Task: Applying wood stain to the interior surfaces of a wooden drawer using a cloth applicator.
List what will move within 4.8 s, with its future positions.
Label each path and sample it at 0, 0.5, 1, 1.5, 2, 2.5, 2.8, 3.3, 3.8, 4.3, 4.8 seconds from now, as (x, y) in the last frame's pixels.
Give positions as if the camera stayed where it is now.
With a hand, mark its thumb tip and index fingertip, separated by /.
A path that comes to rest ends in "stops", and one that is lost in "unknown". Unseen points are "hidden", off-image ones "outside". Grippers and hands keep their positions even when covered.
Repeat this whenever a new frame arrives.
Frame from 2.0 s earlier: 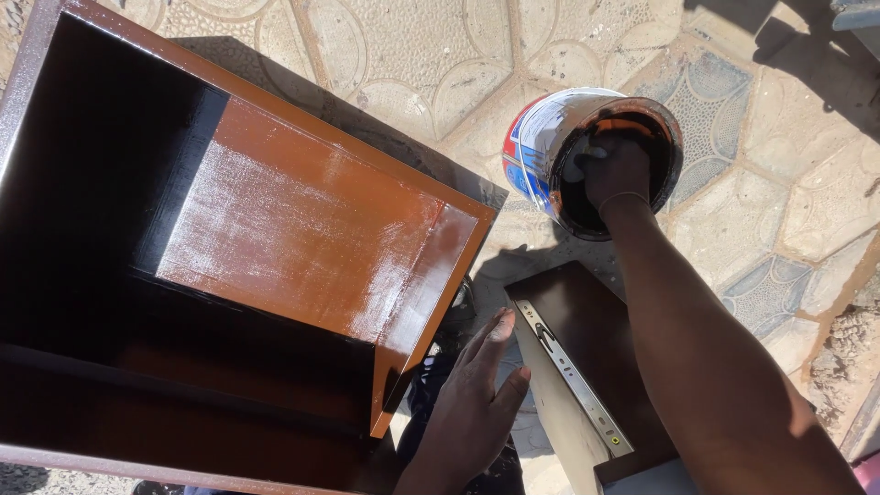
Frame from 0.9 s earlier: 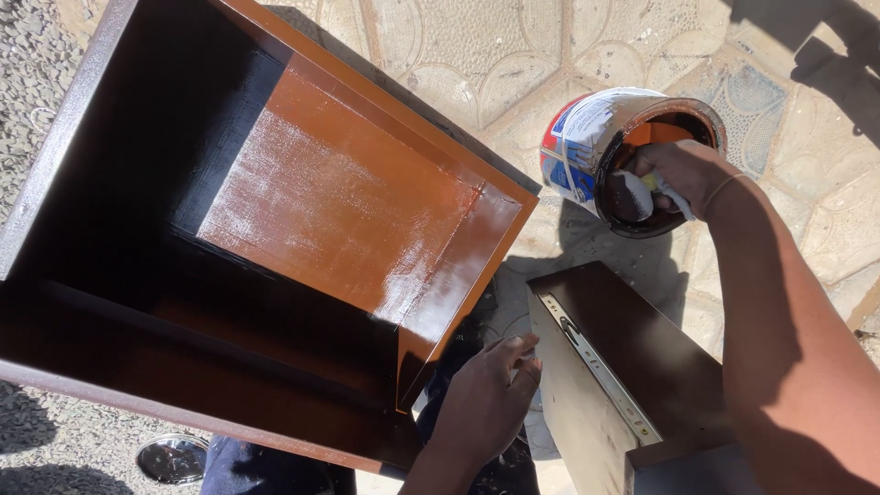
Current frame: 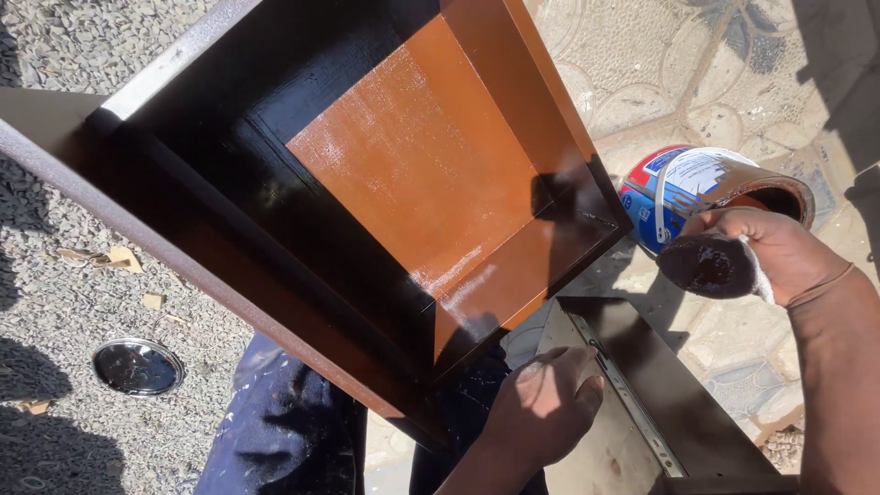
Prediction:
white cloth stain applicator pad: (712, 265) (671, 210) (675, 192) (750, 238) (742, 250) (719, 228) (725, 237) (740, 254) (735, 245) (687, 253) (523, 221)
left hand: (592, 377)/(589, 356) (403, 244)/(422, 227) (424, 260)/(447, 230) (589, 324)/(595, 291) (651, 345)/(644, 311) (672, 346)/(666, 309) (668, 343)/(658, 308) (660, 348)/(653, 312) (640, 346)/(640, 312) (458, 326)/(478, 302) (325, 221)/(349, 201)
right hand: (715, 239)/(695, 247) (671, 180)/(648, 183) (676, 170)/(681, 184) (769, 226)/(767, 233) (760, 240)/(757, 240) (726, 213)/(722, 217) (739, 223)/(736, 227) (749, 231)/(755, 231) (749, 234)/(751, 241) (701, 235)/(669, 241) (532, 214)/(549, 213)

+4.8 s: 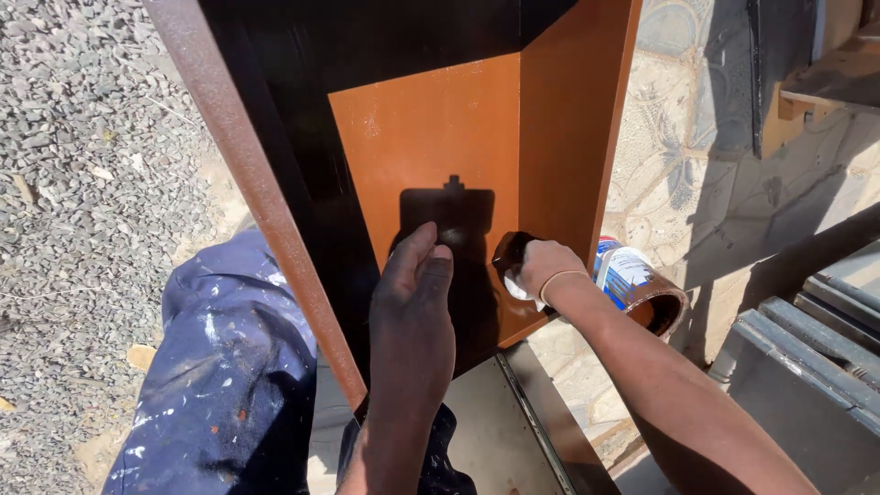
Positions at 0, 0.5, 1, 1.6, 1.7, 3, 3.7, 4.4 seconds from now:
white cloth stain applicator pad: (514, 275) (502, 254) (489, 242) (543, 301) (514, 260) hidden (478, 256) hidden
left hand: (441, 253)/(435, 226) (421, 251)/(411, 226) (446, 234)/(431, 212) (440, 217)/(418, 204) (435, 214)/(411, 199) (420, 213)/(408, 188) (419, 199)/(408, 184) (433, 198)/(413, 183)
right hand: (528, 273)/(536, 275) (515, 252)/(517, 256) (512, 258)/(503, 259) (558, 298)/(552, 295) (521, 287)/(524, 288) (407, 381)/(406, 383) (484, 260)/(490, 257) (419, 287)/(425, 291)

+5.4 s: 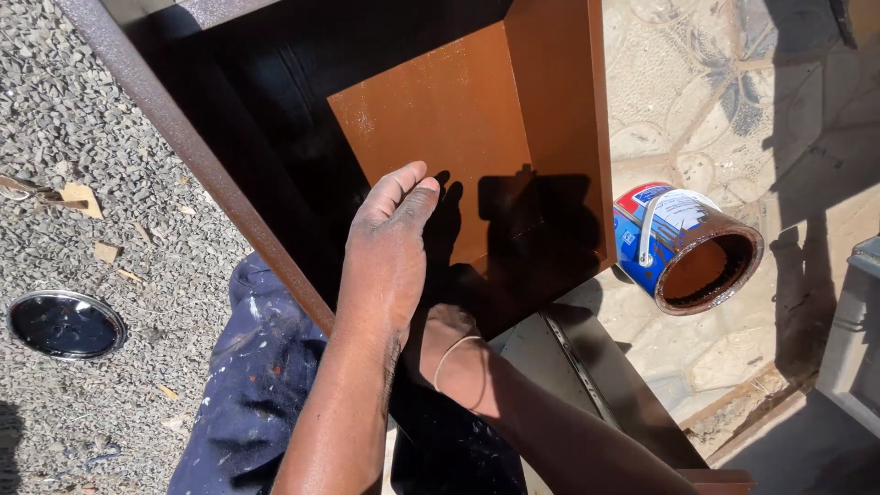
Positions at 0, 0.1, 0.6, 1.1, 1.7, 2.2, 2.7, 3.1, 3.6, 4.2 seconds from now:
white cloth stain applicator pad: hidden hidden (620, 270) (527, 324) (501, 358) (603, 294) (466, 367) (637, 267) (475, 360) (482, 301)
left hand: (427, 181)/(421, 165) (442, 188)/(436, 170) (510, 217)/(499, 203) (527, 227)/(521, 219) (502, 211)/(499, 203) (503, 212)/(498, 203) (487, 214)/(484, 206) (496, 218)/(493, 210) (471, 213)/(475, 206) (483, 207)/(486, 204)
right hand: (411, 357)/(422, 357) (413, 380)/(420, 377) (613, 280)/(614, 269) (524, 340)/(531, 331) (519, 353)/(505, 343) (604, 293)/(601, 300) (457, 378)/(461, 370) (628, 277)/(642, 270) (473, 377)/(476, 363) (464, 349)/(462, 346)

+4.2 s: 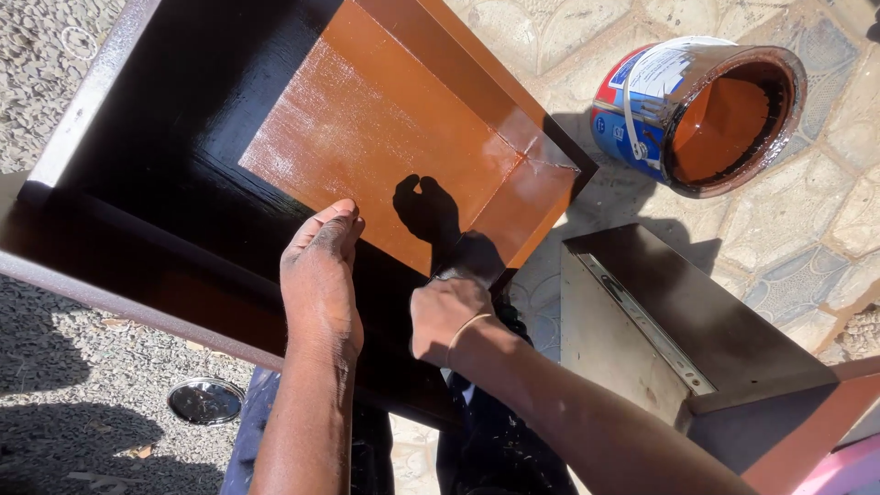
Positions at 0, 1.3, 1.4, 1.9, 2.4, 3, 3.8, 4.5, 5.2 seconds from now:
white cloth stain applicator pad: (447, 282) (617, 173) (624, 164) (520, 247) (725, 134) (676, 123) (712, 158) (715, 161) (710, 152)
left hand: (345, 210)/(356, 203) (399, 221)/(401, 211) (402, 220)/(404, 210) (417, 209)/(420, 202) (626, 275)/(593, 211) (671, 284)/(631, 233) (561, 235)/(536, 203) (520, 241)/(504, 212) (622, 295)/(604, 236)
right hand: (442, 336)/(443, 333) (628, 180)/(618, 177) (644, 165)/(636, 165) (522, 264)/(526, 255) (734, 133)/(755, 110) (678, 121)/(684, 104) (724, 144)/(725, 146) (737, 138)/(739, 148) (728, 139)/(723, 146)

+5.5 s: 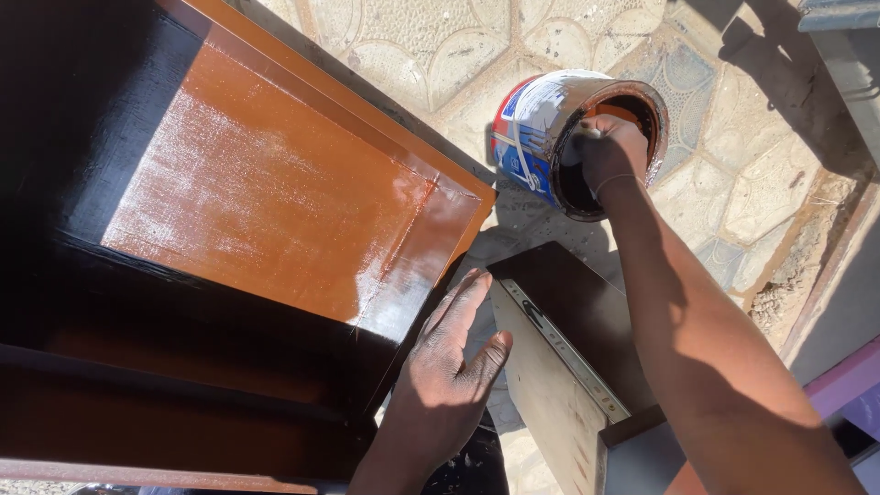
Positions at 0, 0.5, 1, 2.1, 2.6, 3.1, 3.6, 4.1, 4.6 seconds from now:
white cloth stain applicator pad: (577, 140) (603, 160) (597, 167) (393, 186) (335, 284) (407, 190) (303, 338) (336, 167) (346, 235)
left hand: (507, 336)/(490, 276) (498, 330)/(482, 278) (400, 289)/(397, 258) (187, 265)/(203, 241) (144, 256)/(159, 232) (52, 265)/(61, 237) (1, 258)/(14, 230) outside outside
right hand: (580, 149)/(571, 147) (622, 150)/(619, 155) (612, 150)/(609, 162) (385, 195)/(396, 192) (343, 279)/(357, 273) (402, 222)/(418, 198) (314, 329)/(320, 321) (351, 174)/(348, 154) (355, 232)/(359, 227)

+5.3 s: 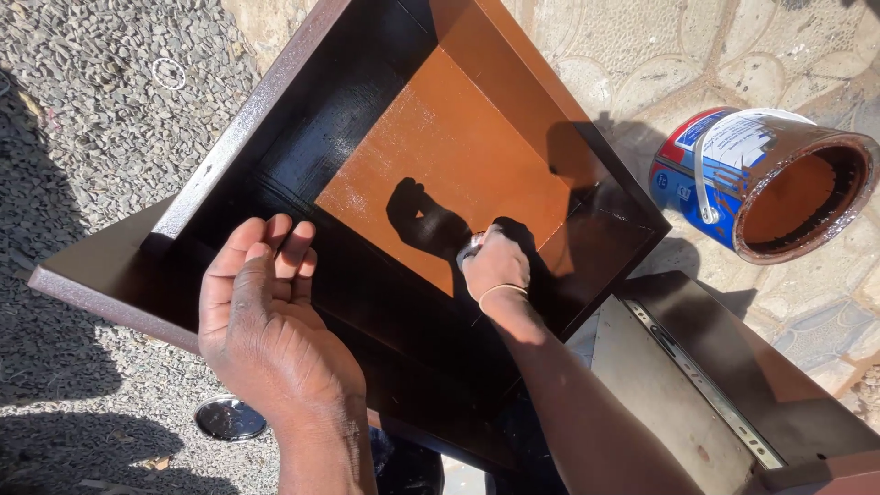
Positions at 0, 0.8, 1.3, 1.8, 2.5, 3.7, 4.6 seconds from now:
white cloth stain applicator pad: (472, 252) (814, 213) (743, 185) (759, 197) (767, 220) (464, 388) outside
brown stained wooden drawer: (392, 234) (392, 234) (392, 234) (392, 234) (392, 234) (428, 232) (357, 221)
left hand: (258, 256)/(255, 225) (485, 270)/(487, 237) (790, 371)/(762, 308) (763, 360)/(746, 306) (709, 330)/(687, 290) (283, 360)/(279, 343) outside
right hand: (484, 250)/(482, 250) (827, 211)/(847, 208) (742, 185)/(748, 177) (770, 182)/(776, 181) (782, 210)/(786, 216) (476, 342)/(491, 363) outside

